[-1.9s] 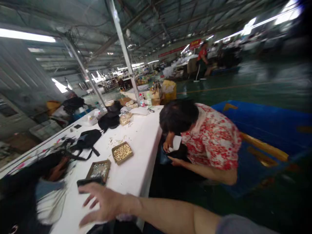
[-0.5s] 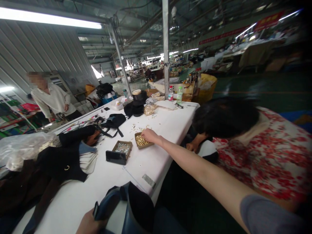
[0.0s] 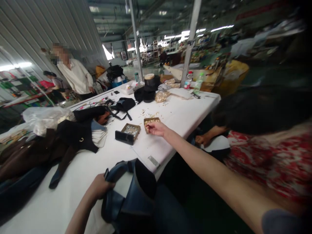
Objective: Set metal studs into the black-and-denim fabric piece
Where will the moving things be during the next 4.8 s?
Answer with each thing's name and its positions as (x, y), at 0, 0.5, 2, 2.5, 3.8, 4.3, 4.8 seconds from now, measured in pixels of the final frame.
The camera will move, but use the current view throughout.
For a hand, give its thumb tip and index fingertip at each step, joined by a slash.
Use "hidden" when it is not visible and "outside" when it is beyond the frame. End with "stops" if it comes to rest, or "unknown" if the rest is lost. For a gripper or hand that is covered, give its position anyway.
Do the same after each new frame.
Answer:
black-and-denim fabric piece: (131, 192) (130, 198) (130, 204) (136, 230) (141, 221) hidden hidden
left hand: (112, 186)/(110, 184) (113, 185)/(111, 183) (105, 199)/(113, 190) (104, 224)/(113, 204) (118, 212)/(124, 198) unknown
right hand: (148, 125)/(148, 125) (112, 174)/(112, 176) (119, 169)/(118, 168) (120, 194)/(117, 195) (123, 195)/(124, 197) (137, 203)/(133, 193) unknown

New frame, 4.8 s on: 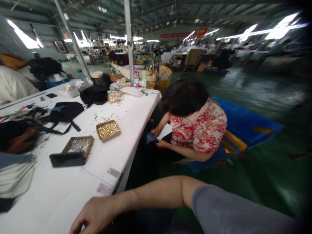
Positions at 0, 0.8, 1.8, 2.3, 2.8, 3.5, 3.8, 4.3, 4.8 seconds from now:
small gold metal studs: hidden outside hidden hidden hidden hidden hidden hidden (61, 233)

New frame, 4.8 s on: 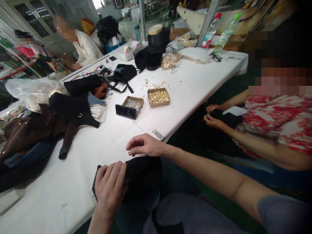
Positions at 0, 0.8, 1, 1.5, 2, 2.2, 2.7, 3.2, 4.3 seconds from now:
black-and-denim fabric piece: (134, 179) (140, 182) (141, 182) (145, 183) (141, 178) (122, 175) (113, 168) (103, 183) (92, 198)
small gold metal studs: (129, 153) (130, 164) (130, 163) (131, 161) hidden hidden hidden hidden hidden
left hand: (125, 176)/(125, 165) (132, 180)/(129, 167) (132, 180)/(130, 167) (127, 175)/(129, 164) (117, 165)/(120, 156) (101, 158)/(105, 150) (100, 163)/(97, 169) (103, 164)/(97, 175) (95, 157)/(91, 176)
right hand: (131, 154)/(127, 151) (132, 164)/(129, 164) (133, 162)/(129, 162) (136, 159)/(133, 163) (131, 153)/(127, 153) (128, 183)/(122, 169) (128, 233)/(114, 202) (129, 203)/(123, 177) outside

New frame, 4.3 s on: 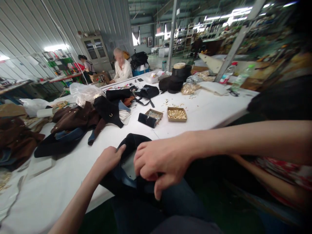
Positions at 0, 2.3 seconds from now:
black-and-denim fabric piece: (127, 166) (142, 160)
left hand: (126, 144)/(119, 158) (139, 169)/(136, 165)
right hand: (156, 201)/(161, 184) (162, 105)/(159, 125)

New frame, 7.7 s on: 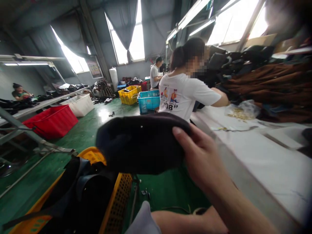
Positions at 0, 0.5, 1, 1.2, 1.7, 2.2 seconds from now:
black-and-denim fabric piece: (144, 144) (100, 165) hidden hidden hidden hidden
right hand: (175, 135)/(171, 126) (181, 179)/(179, 176) unknown

